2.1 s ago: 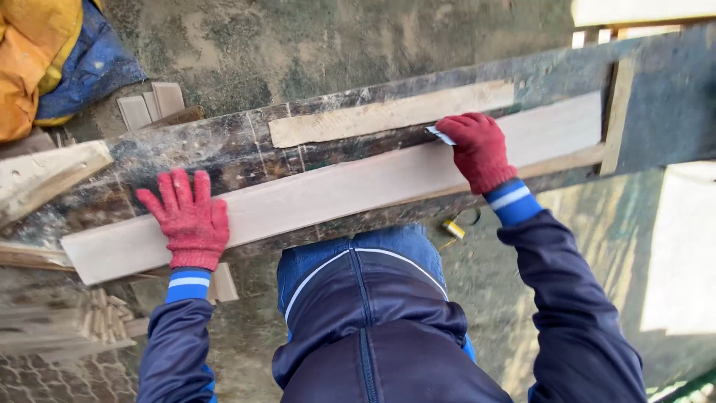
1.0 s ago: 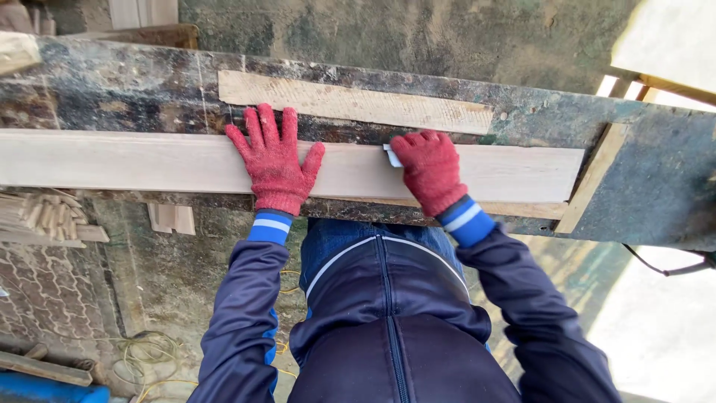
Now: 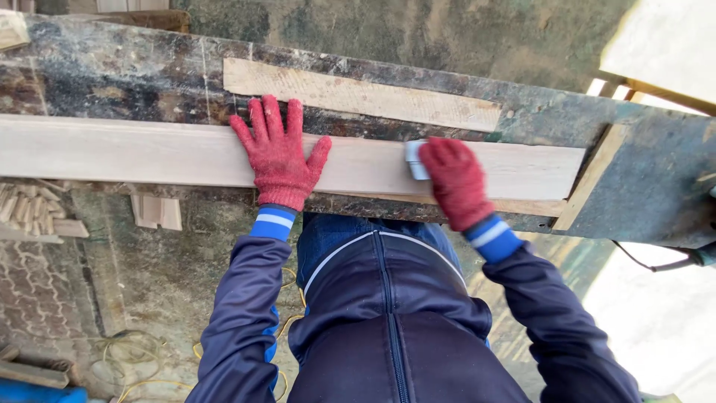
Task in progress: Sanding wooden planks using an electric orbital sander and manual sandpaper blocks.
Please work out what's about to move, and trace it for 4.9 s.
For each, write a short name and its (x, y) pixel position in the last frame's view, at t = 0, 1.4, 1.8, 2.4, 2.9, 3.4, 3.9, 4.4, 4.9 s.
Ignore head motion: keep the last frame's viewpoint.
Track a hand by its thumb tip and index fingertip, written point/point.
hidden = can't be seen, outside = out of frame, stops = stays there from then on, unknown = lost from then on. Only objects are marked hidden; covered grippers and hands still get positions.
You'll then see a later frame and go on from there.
folded light blue sandpaper: (418, 159) (495, 137) (447, 146) (536, 141) (556, 135) (539, 135) (513, 142) (488, 150) (392, 161)
left hand: (332, 137)/(295, 102) (317, 138)/(278, 105) (315, 138)/(277, 106) (315, 136)/(276, 104) (316, 133)/(276, 103) (313, 133)/(274, 99) (318, 129)/(276, 90) (322, 130)/(283, 93) (271, 155)/(238, 120)
right hand: (439, 164)/(419, 151) (514, 140)/(494, 132) (474, 145)/(457, 131) (546, 143)/(527, 131) (570, 148)/(552, 128) (547, 135)/(532, 126) (528, 146)/(511, 127) (501, 162)/(482, 141) (407, 167)/(389, 150)

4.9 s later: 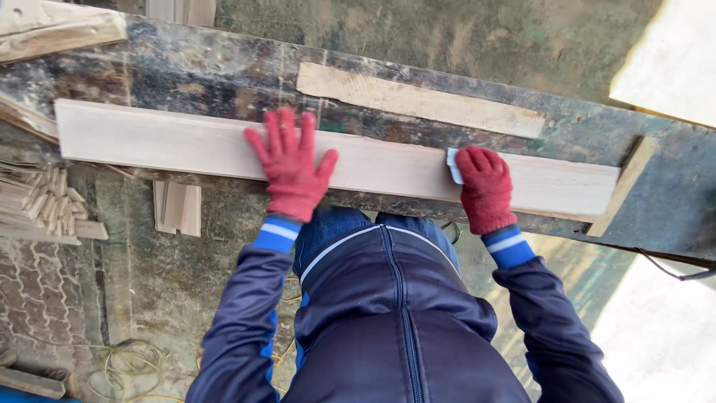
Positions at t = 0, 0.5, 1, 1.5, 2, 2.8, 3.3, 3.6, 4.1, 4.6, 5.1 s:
long pale wooden plank: (351, 163) (351, 163) (351, 163) (351, 163) (361, 164) (371, 160) (365, 153) (363, 156) (381, 145) (406, 143) (409, 141)
folded light blue sandpaper: (456, 165) (391, 158) (367, 153) (586, 200) (592, 162) (596, 155) (594, 181) (591, 180) (544, 194) (542, 185) (531, 185)
left hand: (340, 150)/(317, 113) (318, 158)/(293, 125) (308, 157)/(281, 121) (386, 164)/(391, 124) (484, 180)/(496, 145) (493, 174)/(504, 139) (497, 172)/(511, 137) (494, 171)/(510, 136) (482, 157)/(501, 129) (491, 148)/(511, 122) (491, 150)/(511, 124)
right hand: (471, 171)/(456, 153) (402, 163)/(388, 149) (386, 158)/(371, 142) (586, 191)/(593, 194) (586, 162)/(587, 174) (588, 159)/(590, 165) (588, 177)/(590, 185) (581, 177)/(587, 183) (555, 181)/(553, 191) (558, 173)/(556, 185) (547, 175)/(543, 186)

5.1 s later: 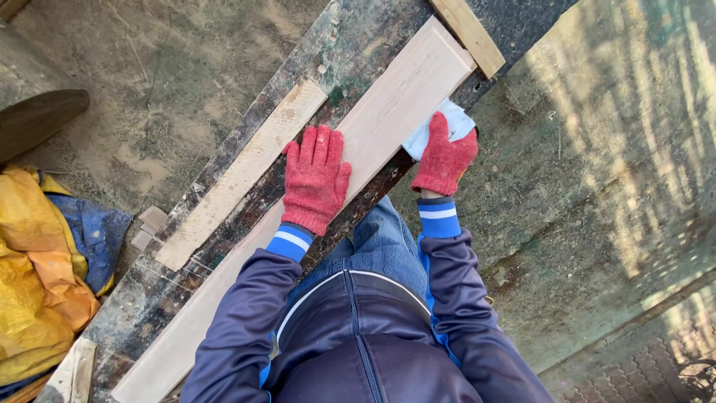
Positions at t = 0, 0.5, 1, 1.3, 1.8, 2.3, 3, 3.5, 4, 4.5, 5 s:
long pale wooden plank: (289, 219) (286, 221) (286, 227) (289, 217) (288, 216) (290, 213) (282, 196) (280, 213) (282, 210) (315, 190) (314, 197)
folded light blue sandpaper: (437, 128) (445, 120) (468, 94) (409, 154) (416, 147) (412, 149) (379, 166) (391, 166) (383, 165) (386, 181) (390, 179)
left hand: (349, 163)/(340, 134) (347, 163)/(339, 133) (346, 164)/(337, 133) (347, 159)/(338, 130) (347, 158)/(338, 129) (348, 157)/(339, 126) (342, 150)/(332, 115) (327, 158)/(327, 137) (281, 230)/(275, 205) (319, 204)/(314, 179) (314, 212)/(311, 187)
right hand: (438, 109)/(453, 114) (439, 105)/(457, 108) (457, 81)/(474, 83) (410, 136)/(422, 138) (411, 130)/(429, 137) (408, 135)/(425, 136) (377, 156)/(389, 156) (391, 155)/(404, 152) (377, 149)/(398, 149) (380, 168)/(400, 168) (387, 161)/(406, 165)

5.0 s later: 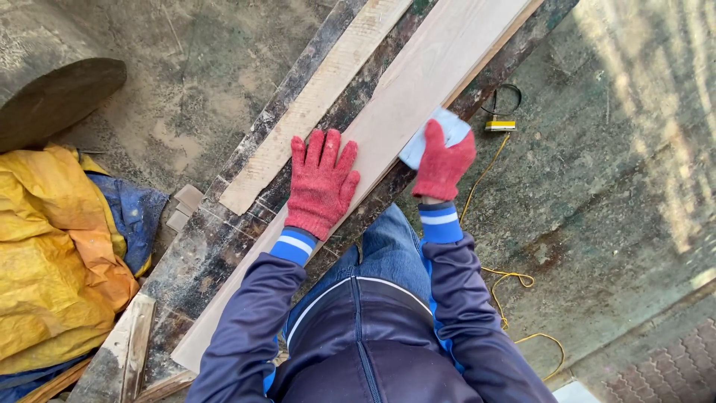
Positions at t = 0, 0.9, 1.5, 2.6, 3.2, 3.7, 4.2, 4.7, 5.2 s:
long pale wooden plank: (358, 154) (352, 151) (341, 154) (302, 160) (302, 163) (314, 178) (308, 188) (316, 182) (329, 180)
folded light blue sandpaper: (434, 135) (406, 157) (398, 174) (361, 179) (347, 184) (357, 204) (354, 200) (362, 193) (368, 193)
left hand: (358, 170)/(354, 144) (356, 171)/(351, 144) (351, 172)/(347, 144) (279, 219)/(270, 195) (280, 214)/(269, 191) (292, 221)/(274, 197) (290, 218)/(269, 191) (297, 219)/(274, 193) (300, 221)/(280, 193)
right hand: (431, 115)/(450, 120) (404, 136)/(427, 136) (393, 159)/(415, 159) (346, 174)/(369, 165) (329, 175)/(353, 168) (342, 195)/(366, 194) (342, 189)/(363, 187) (354, 180)/(377, 176) (360, 181)/(381, 178)

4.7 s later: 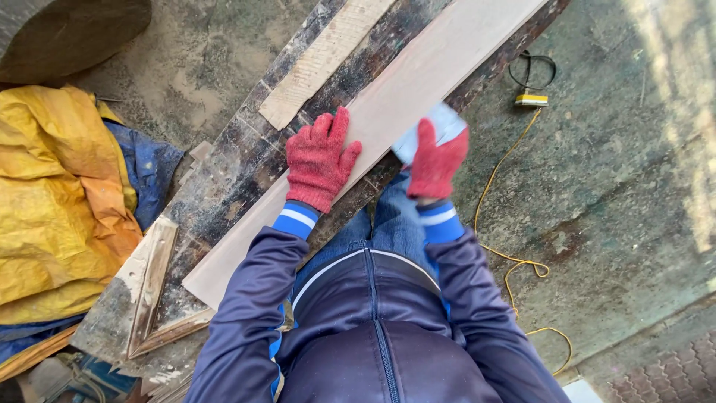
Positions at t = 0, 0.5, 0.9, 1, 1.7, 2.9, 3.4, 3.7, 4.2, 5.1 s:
long pale wooden plank: (394, 103) (406, 104) (409, 95) (407, 95) (392, 94) (313, 136) (320, 132) (318, 137) (331, 112) (340, 118)
folded light blue sandpaper: (428, 131) (433, 134) (453, 114) (458, 106) (449, 111) (296, 187) (277, 202) (302, 187) (385, 116) (424, 95)
left hand: (364, 143)/(347, 109) (365, 146)/(350, 111) (365, 138)/(350, 107) (364, 138)/(349, 106) (333, 124)/(292, 110) (248, 172)/(210, 175) (250, 182)/(228, 169) (250, 186)/(230, 170) (245, 169)/(211, 165) (304, 118)/(285, 99)
right hand: (424, 114)/(446, 116) (429, 118)/(448, 120) (447, 96)/(466, 99) (451, 90)/(469, 94) (450, 114)/(438, 106) (307, 185)/(305, 179) (283, 202)/(283, 196) (305, 191)/(302, 185) (386, 119)/(381, 114) (429, 95)/(429, 88)

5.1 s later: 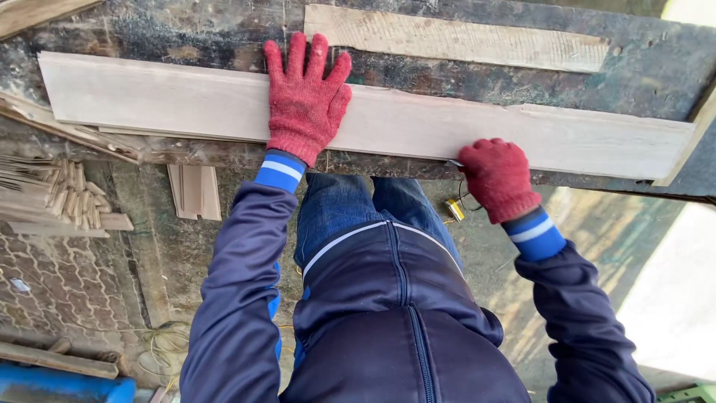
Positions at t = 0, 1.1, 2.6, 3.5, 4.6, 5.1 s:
long pale wooden plank: (380, 122) (394, 123) (403, 128) (452, 123) (432, 102) (398, 97)
folded light blue sandpaper: (455, 163) (467, 164) (700, 182) (697, 131) (664, 129) (553, 94)
left hand: (348, 90)/(345, 56) (481, 120)/(481, 84) (479, 116)/(480, 87) (555, 136)/(567, 97) (504, 147)/(489, 113) (498, 164)/(476, 119)
right hand: (459, 167)/(464, 162) (475, 168)/(481, 168) (692, 180)/(711, 181) (694, 129)/(705, 133) (652, 134)/(660, 122) (554, 96)/(556, 92)

